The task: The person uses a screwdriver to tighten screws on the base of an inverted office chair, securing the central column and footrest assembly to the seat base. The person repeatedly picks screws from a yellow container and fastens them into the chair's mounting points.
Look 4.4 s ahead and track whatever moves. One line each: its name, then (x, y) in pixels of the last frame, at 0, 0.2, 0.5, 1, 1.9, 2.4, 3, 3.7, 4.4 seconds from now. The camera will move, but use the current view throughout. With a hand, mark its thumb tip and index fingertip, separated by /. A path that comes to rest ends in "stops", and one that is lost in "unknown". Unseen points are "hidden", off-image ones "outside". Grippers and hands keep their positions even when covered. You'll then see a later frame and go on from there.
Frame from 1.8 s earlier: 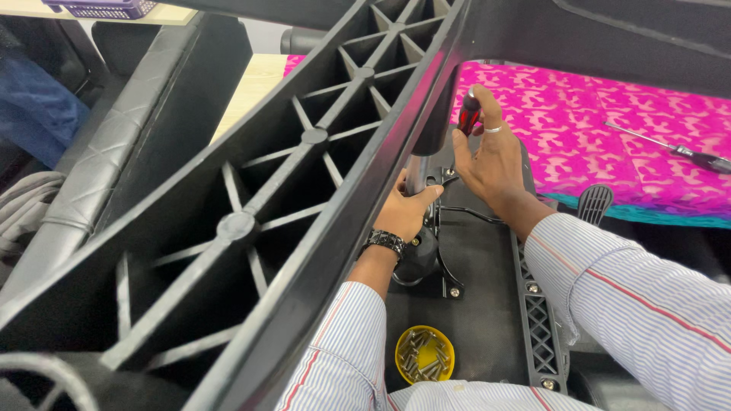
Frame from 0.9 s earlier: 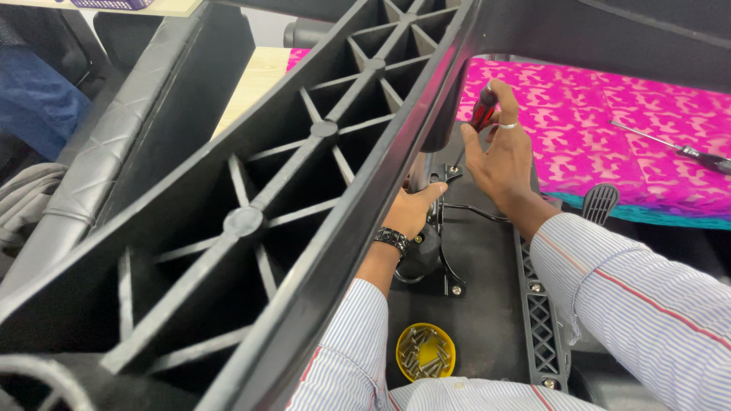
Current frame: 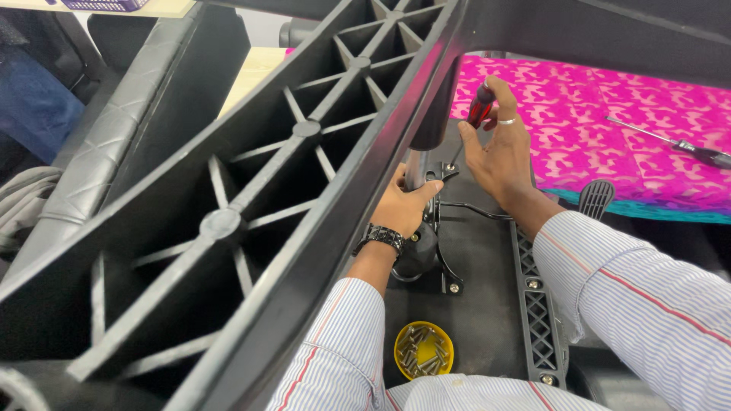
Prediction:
left hand: (439, 185)/(421, 179) (441, 185)/(422, 181) (440, 185)/(422, 180) (442, 185)/(419, 176) (441, 183)/(411, 165) (441, 184)/(410, 167) (438, 185)/(417, 187) stops
right hand: (462, 125)/(489, 77) (461, 132)/(484, 82) (465, 128)/(490, 82) (466, 120)/(489, 78) (472, 123)/(498, 85) (471, 122)/(497, 83) (479, 129)/(510, 93) (469, 128)/(491, 86) (473, 127)/(503, 76)

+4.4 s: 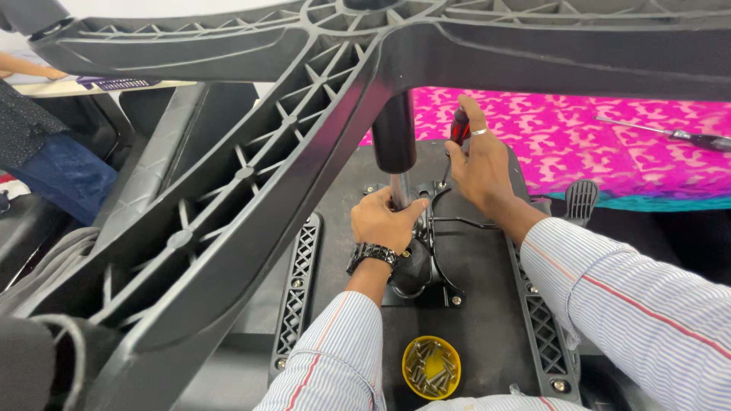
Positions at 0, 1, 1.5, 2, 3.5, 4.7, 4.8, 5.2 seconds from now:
red and black screwdriver: (456, 138) (461, 135) (520, 171) (511, 228) (415, 265) (349, 278) (349, 279) (346, 283)
black star-shaped chair base with column: (372, 40) (372, 40) (372, 40) (372, 40) (372, 40) (396, 84) (405, 78) (408, 86)
left hand: (426, 202)/(407, 204) (423, 203)/(406, 207) (417, 204)/(402, 207) (414, 214)/(397, 220) (422, 272)/(412, 271) (347, 289)/(343, 280) (346, 292)/(344, 283) (341, 299)/(344, 280)
right hand: (449, 147)/(466, 99) (455, 141)/(475, 93) (526, 159)/(581, 138) (532, 224)/(548, 230) (439, 298)/(417, 290) (414, 169)/(431, 150) (412, 168)/(429, 144) (417, 175)/(431, 164)

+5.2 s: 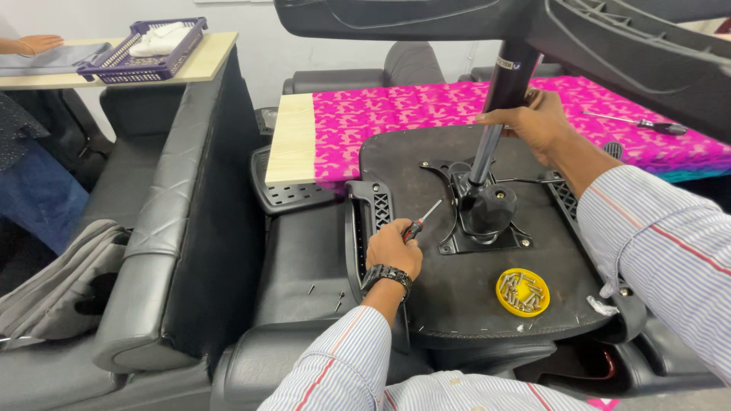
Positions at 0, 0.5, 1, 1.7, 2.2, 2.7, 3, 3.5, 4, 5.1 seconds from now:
red and black screwdriver: (416, 227) (407, 223) (408, 222) (409, 223) (409, 218) (402, 214) (403, 214) stops
black star-shaped chair base with column: (531, 17) (513, 20) stops
left hand: (413, 242)/(412, 226) (402, 236)/(402, 215) (401, 237)/(402, 219) (400, 239)/(402, 219) (398, 232)/(402, 212) (394, 223)/(392, 200) (391, 229)/(384, 212) (397, 220)/(392, 215) (398, 231)/(390, 215) (403, 226)/(392, 217)
right hand: (481, 120)/(491, 111) (486, 119)/(488, 103) (482, 174)/(490, 171) (475, 200)/(458, 185) (470, 212)/(447, 197) (463, 214)/(445, 200) (462, 213)/(445, 198) (464, 212)/(446, 198) (467, 214)/(449, 200) (470, 204)/(442, 181)

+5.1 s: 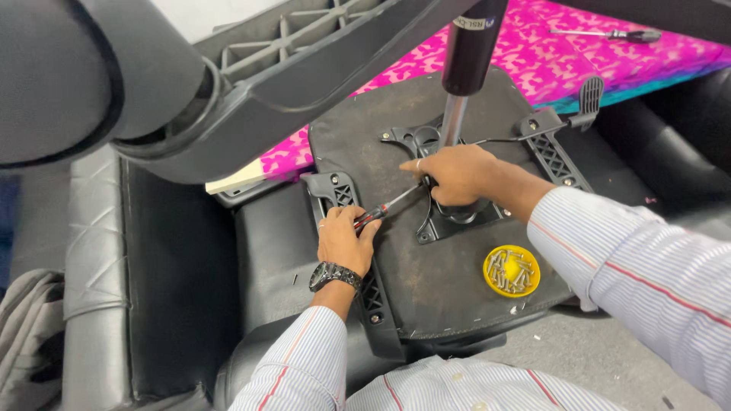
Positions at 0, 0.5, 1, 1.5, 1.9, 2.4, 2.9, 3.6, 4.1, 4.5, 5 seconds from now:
red and black screwdriver: (380, 211) (383, 215) (375, 215) (378, 215) (380, 216) (380, 217) (365, 210) (388, 217) (423, 233) (438, 254) (438, 259)
left hand: (376, 225)/(364, 218) (382, 231)/(364, 210) (373, 226)/(360, 218) (375, 233)/(361, 217) (375, 231)/(363, 221) (375, 234)/(362, 221) (365, 225)/(349, 220) (411, 231)/(393, 254) (444, 246)/(429, 272) (459, 268)/(452, 281) (458, 272)/(450, 286)
right hand: (443, 192)/(410, 170) (443, 206)/(420, 188) (442, 206)/(419, 190) (438, 203)/(420, 189) (444, 203)/(421, 190) (438, 202)/(419, 187) (519, 143)/(510, 135) (513, 310)/(507, 224) (524, 257)/(525, 239) (503, 260)/(513, 252) (489, 261)/(500, 252)

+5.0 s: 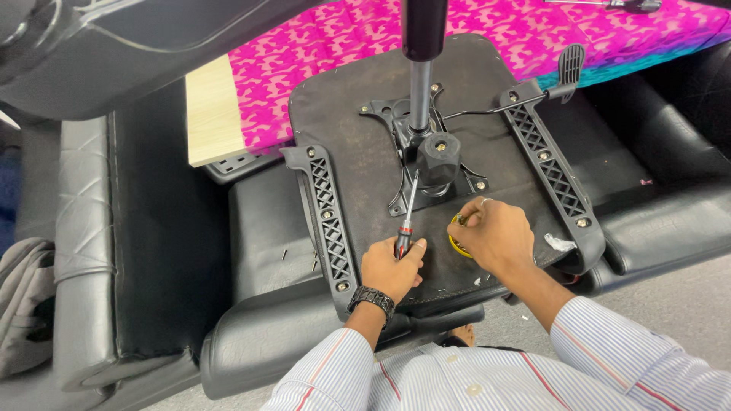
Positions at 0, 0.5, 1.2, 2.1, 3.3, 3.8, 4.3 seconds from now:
red and black screwdriver: (405, 229) (402, 226) (375, 223) (432, 172) (437, 187) (433, 191) (428, 194)
small silver screw: hidden (435, 231) (410, 229) hidden hidden (397, 209) (398, 211)
left hand: (424, 241)/(418, 255) (427, 233)/(428, 225) (402, 235)/(405, 230) (387, 222)/(389, 221) (401, 205)/(403, 207) (401, 210)/(395, 204) (401, 213)/(396, 206)
right hand: (455, 229)/(467, 221) (436, 243)/(441, 235) (419, 234)/(415, 228) (428, 173)/(429, 167) (436, 191)/(435, 191) (432, 197)/(434, 196) (427, 211)/(430, 195)

